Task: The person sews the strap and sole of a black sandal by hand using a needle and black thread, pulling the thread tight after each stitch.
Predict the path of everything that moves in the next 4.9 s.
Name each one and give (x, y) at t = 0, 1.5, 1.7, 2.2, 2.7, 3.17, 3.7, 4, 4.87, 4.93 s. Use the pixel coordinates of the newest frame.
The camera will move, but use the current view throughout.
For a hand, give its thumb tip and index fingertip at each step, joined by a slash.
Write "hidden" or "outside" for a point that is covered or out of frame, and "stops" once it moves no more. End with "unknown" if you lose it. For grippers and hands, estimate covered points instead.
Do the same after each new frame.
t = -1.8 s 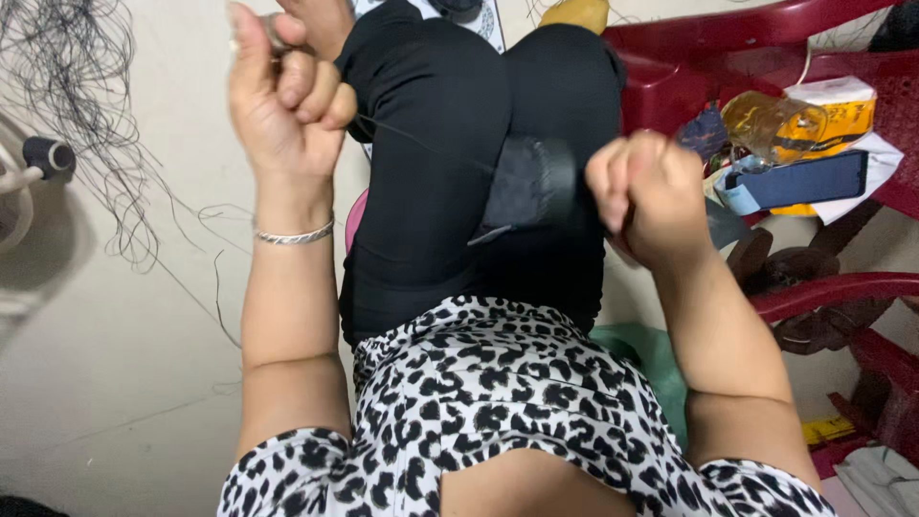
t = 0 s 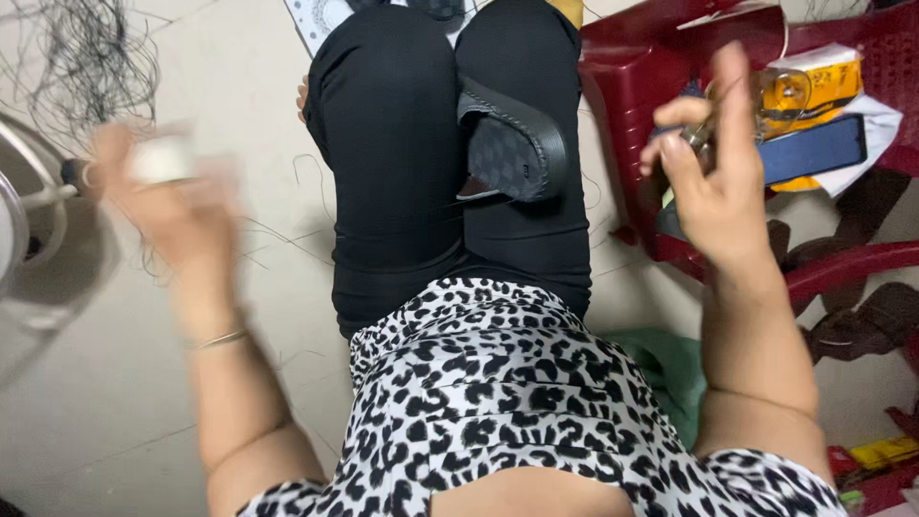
sewing awl needle with metal handle: (695, 139) (573, 189) (563, 197) (639, 186) (707, 176) (599, 239) (650, 216) (689, 199) (562, 187) (568, 186)
black sewing thread: (280, 237) (535, 202) (544, 198) (566, 219) (607, 177) (457, 138) (394, 158) (367, 167) (392, 188) (392, 188)
left hand: (178, 169)/(145, 138) (540, 252)/(543, 238) (542, 205)/(526, 206) (534, 187)/(538, 151) (489, 220)/(501, 195) (331, 113)/(403, 105) (485, 186)/(499, 172) (210, 118)/(240, 147) (548, 222)/(540, 128) (544, 225)/(530, 137)
right hand: (652, 143)/(708, 69) (572, 203)/(566, 165) (577, 215)/(568, 180) (603, 225)/(595, 258) (713, 151)/(714, 149) (565, 240)/(572, 230) (651, 189)/(617, 227) (663, 194)/(669, 134) (568, 195)/(579, 172) (572, 197)/(581, 170)

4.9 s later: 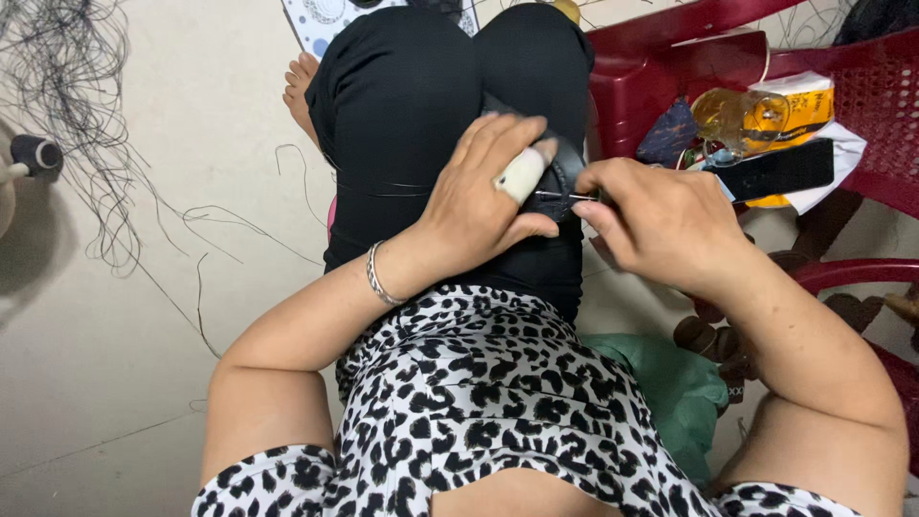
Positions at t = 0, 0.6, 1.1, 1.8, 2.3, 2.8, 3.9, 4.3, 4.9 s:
black checkered sandal: (543, 161) (524, 160) (528, 171) stops
sewing awl needle with metal handle: (577, 198) (611, 227) hidden hidden hidden (592, 205) (583, 196) (708, 217) (651, 251)
black sewing thread: (402, 191) (586, 224) (587, 265) (571, 222) (476, 195) (417, 179) (398, 189) (616, 194) (583, 253)
left hand: (557, 237)/(545, 148) (554, 201)/(541, 192) (514, 203)/(508, 153) (417, 180)/(474, 183) (487, 160)/(473, 93) (204, 92)/(187, 89) (535, 227)/(551, 211) (516, 172)/(530, 127) (520, 194)/(524, 178)
right hand: (582, 210)/(590, 183) (674, 264)/(639, 223) (601, 286)/(579, 293) (610, 208)/(614, 176) (645, 184)/(624, 225) (628, 223)/(596, 191) (588, 207)/(583, 179) (692, 232)/(671, 181) (594, 261)/(587, 265)

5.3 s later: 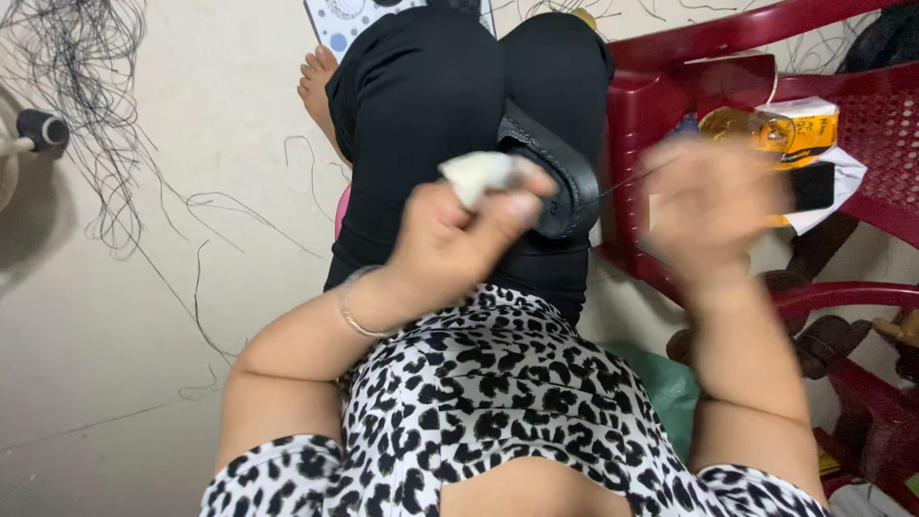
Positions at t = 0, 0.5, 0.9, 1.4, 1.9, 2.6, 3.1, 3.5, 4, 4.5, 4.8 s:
black checkered sandal: (551, 167) (551, 167) (551, 167) (535, 160) (545, 145) (508, 129) (540, 150) (540, 150) (537, 142) (535, 126) (534, 130)
sewing awl needle with metal handle: (641, 240) (617, 227) (625, 224) (634, 220) (643, 215) (603, 214) (670, 203) (611, 238) (623, 237) (629, 234) (578, 220)
black sewing thread: (620, 184) (464, 140) (444, 156) (403, 174) (536, 236) (424, 215) (334, 251) (438, 237) hidden hidden hidden
left hand: (524, 206)/(539, 195) (369, 125)/(461, 79) (335, 83)/(401, 71) (240, 133)/(235, 139) (507, 277)/(488, 249) (357, 279)/(340, 291) (144, 226)/(134, 251) (366, 184)/(342, 140) (560, 253)/(566, 153) (580, 237)/(573, 141) (566, 245)/(566, 144)
right hand: (703, 153)/(693, 153) (599, 220)/(596, 193) (663, 128)/(650, 189) (547, 147)/(559, 94) (607, 184)/(633, 152) (562, 191)/(575, 164) (643, 166)/(664, 128) (627, 253)/(612, 226) (620, 247)/(585, 219) (607, 232)/(599, 213) (585, 222)/(588, 211)

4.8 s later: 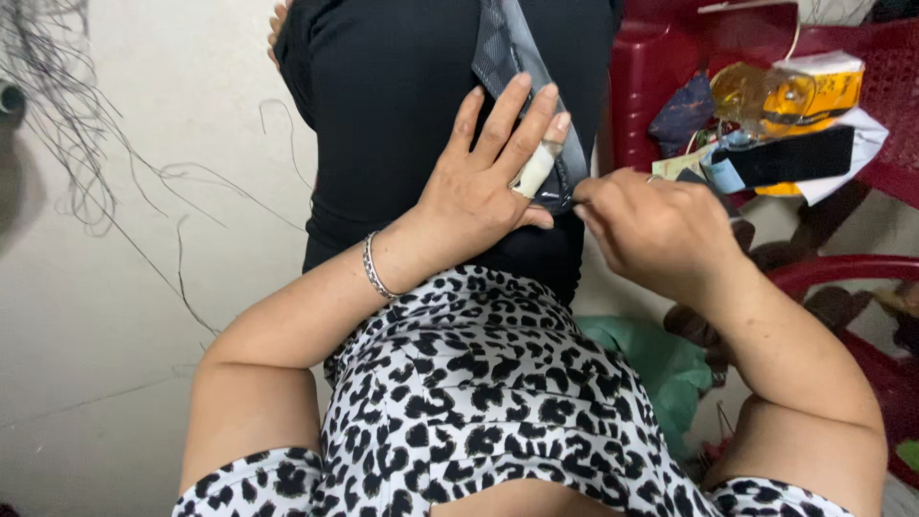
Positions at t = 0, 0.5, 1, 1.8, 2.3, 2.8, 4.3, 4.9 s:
black checkered sandal: (528, 101) (533, 115) (533, 115) (537, 116) (541, 118) (541, 118) (541, 118) (540, 55)
sewing awl needle with metal handle: (577, 203) (569, 199) (568, 197) (658, 234) (643, 260) hidden (597, 213) (571, 193)
black sewing thread: hidden hidden (525, 230) (621, 220) (583, 244) (516, 218) (387, 154) hidden
left hand: (564, 232)/(565, 117) (553, 252)/(541, 246) (502, 259)/(461, 255) (538, 188)/(553, 132) (520, 180)/(525, 143) (452, 257)/(421, 263) (539, 228)/(517, 104) (556, 222)/(555, 156)
right hand: (585, 205)/(588, 193) (587, 207)/(594, 191) (581, 204)/(587, 188) (705, 294)/(656, 206) (609, 259)/(600, 274) unknown

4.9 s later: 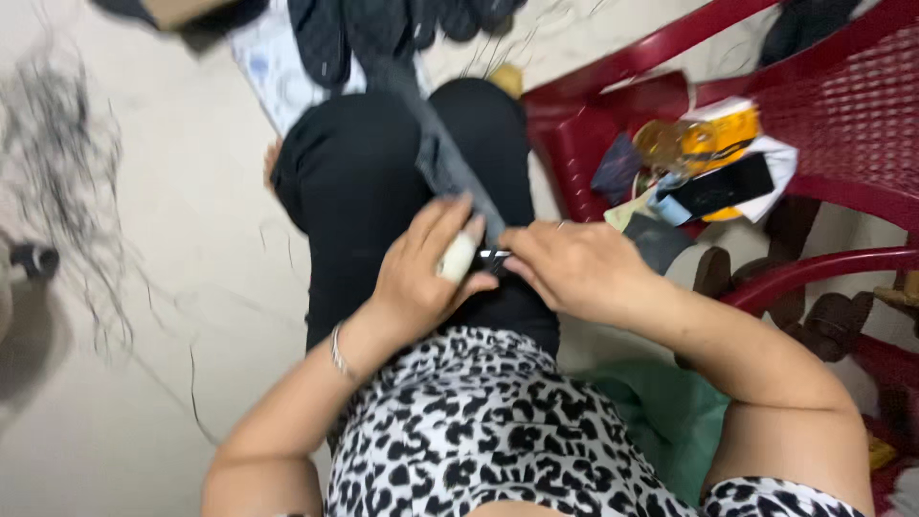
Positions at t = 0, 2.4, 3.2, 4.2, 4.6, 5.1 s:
black checkered sandal: (445, 161) (451, 194) (451, 194) (482, 176) (466, 209) (466, 204)
sewing awl needle with metal handle: (495, 253) hidden hidden (564, 227) (570, 214) (518, 277)
black sewing thread: hidden (451, 282) (378, 227) (486, 306) (355, 275) hidden
left hand: (493, 278)/(477, 227) (413, 311)/(423, 326) (332, 207)/(342, 177) (477, 344)/(445, 332) (204, 299)/(177, 303) (488, 308)/(468, 217)
right hand: (506, 262)/(506, 242) (805, 112)/(792, 109) (586, 161)/(585, 210) (529, 220)/(537, 173) (537, 217)/(544, 161) (545, 286)/(511, 270)

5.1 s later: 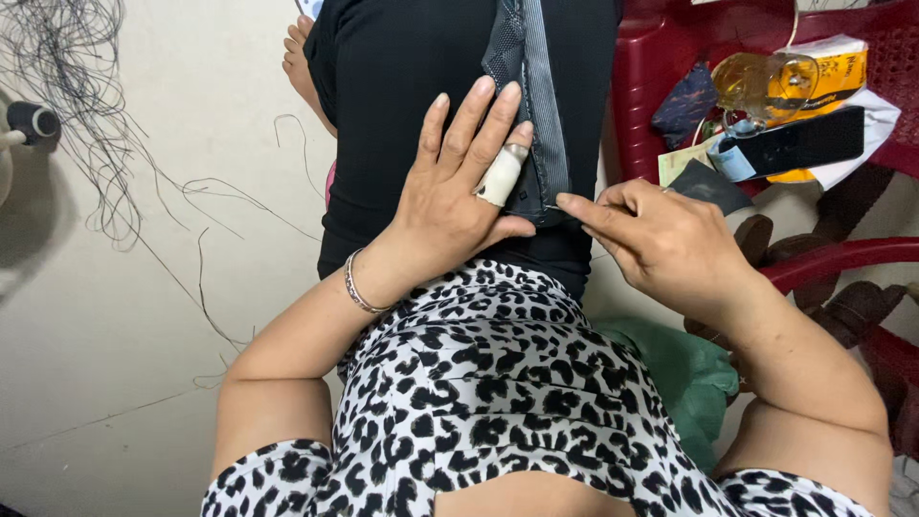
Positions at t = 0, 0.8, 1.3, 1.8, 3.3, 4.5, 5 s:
black checkered sandal: (531, 108) (523, 110) (519, 94) (517, 101) (517, 101) (508, 109) (519, 106)
sewing awl needle with metal handle: (572, 210) (557, 202) (586, 214) hidden (667, 215) (551, 188) (662, 214)
black sewing thread: hidden hidden (565, 213) (560, 229) (575, 207) (401, 186) (607, 206)
left hand: (539, 240)/(534, 124) (532, 211)/(514, 203) (536, 203)/(542, 160) (502, 177)/(506, 146) (544, 234)/(530, 188) (523, 209)/(519, 203) (525, 183)/(536, 143)
right hand: (600, 225)/(566, 200) (571, 214)/(573, 185) (640, 239)/(594, 194) (589, 257)/(595, 285) (625, 198)/(605, 192) (568, 198)/(570, 168) (702, 251)/(642, 196)

